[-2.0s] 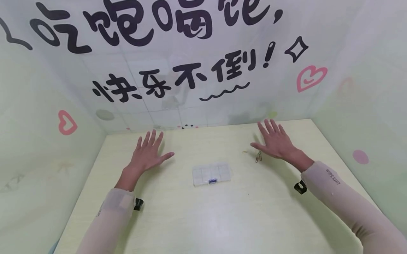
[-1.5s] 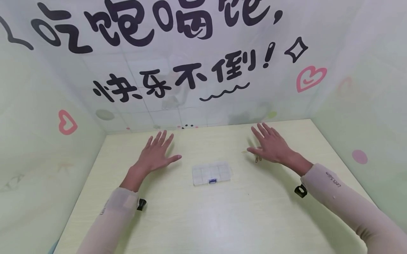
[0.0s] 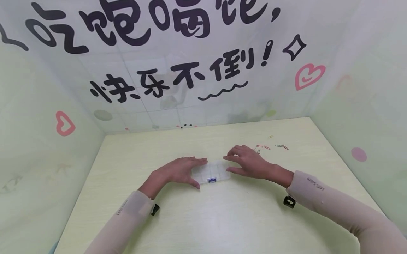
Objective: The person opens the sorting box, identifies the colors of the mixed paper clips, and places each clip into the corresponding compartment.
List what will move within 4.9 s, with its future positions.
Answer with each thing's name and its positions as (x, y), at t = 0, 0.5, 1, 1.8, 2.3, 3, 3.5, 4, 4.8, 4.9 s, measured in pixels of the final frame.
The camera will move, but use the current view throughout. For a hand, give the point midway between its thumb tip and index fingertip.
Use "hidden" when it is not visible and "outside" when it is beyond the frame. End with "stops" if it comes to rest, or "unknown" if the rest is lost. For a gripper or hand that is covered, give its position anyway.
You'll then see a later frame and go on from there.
right hand: (220, 164) (214, 173) (211, 178) (210, 179) (210, 179) (210, 184) (208, 179) (215, 173) (220, 169) (220, 169)

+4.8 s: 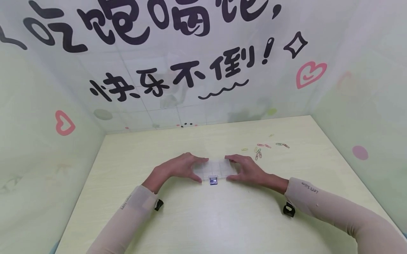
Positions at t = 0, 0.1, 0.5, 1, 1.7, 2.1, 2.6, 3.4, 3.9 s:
left hand: (200, 171) (200, 171) (199, 169) (197, 164) (192, 150) (191, 146) (194, 153) (192, 167) (193, 168)

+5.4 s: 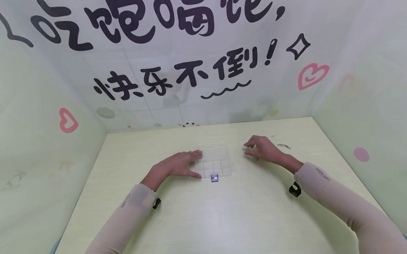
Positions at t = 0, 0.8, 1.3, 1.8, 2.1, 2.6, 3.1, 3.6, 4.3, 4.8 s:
yellow paper clip: (245, 150) (245, 149) (245, 149) (244, 149) (240, 150) (231, 155) (226, 158) (225, 160) stops
right hand: (239, 150) (240, 150) (240, 150) (239, 149) (235, 151) (226, 155) (221, 159) (221, 159) (233, 152) (244, 147)

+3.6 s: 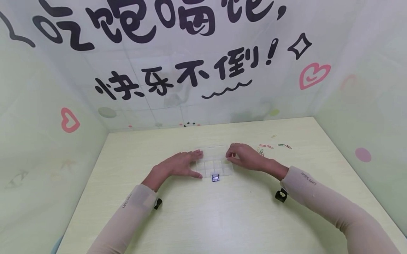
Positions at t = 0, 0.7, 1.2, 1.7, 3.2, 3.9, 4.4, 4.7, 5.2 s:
yellow paper clip: hidden hidden hidden (257, 149) (246, 150) (231, 156) (227, 159) stops
right hand: (222, 159) (234, 152) (245, 147) (251, 148) (240, 150) (226, 156) (223, 158) (226, 155) (240, 147)

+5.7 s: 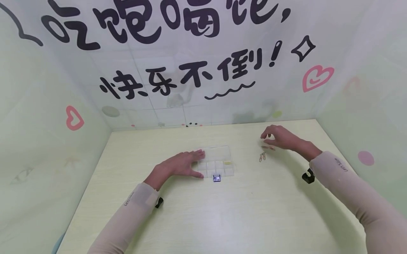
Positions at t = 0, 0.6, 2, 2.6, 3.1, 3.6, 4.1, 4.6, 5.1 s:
yellow paper clip: (276, 138) (276, 138) (275, 139) (272, 139) (262, 142) (244, 150) (231, 157) (227, 160) (228, 164)
right hand: (257, 140) (270, 137) (271, 140) (268, 140) (257, 143) (240, 151) (227, 158) (223, 160) (230, 156)

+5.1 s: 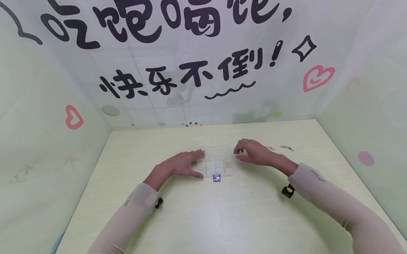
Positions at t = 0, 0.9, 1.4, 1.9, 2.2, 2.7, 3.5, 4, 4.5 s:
pink paper clip: (264, 147) (264, 147) (264, 147) (263, 147) (263, 147) (263, 146) (250, 152) (239, 159) (231, 166)
right hand: (230, 156) (251, 147) (257, 147) (258, 148) (259, 148) (258, 147) (244, 154) (234, 162) (226, 168)

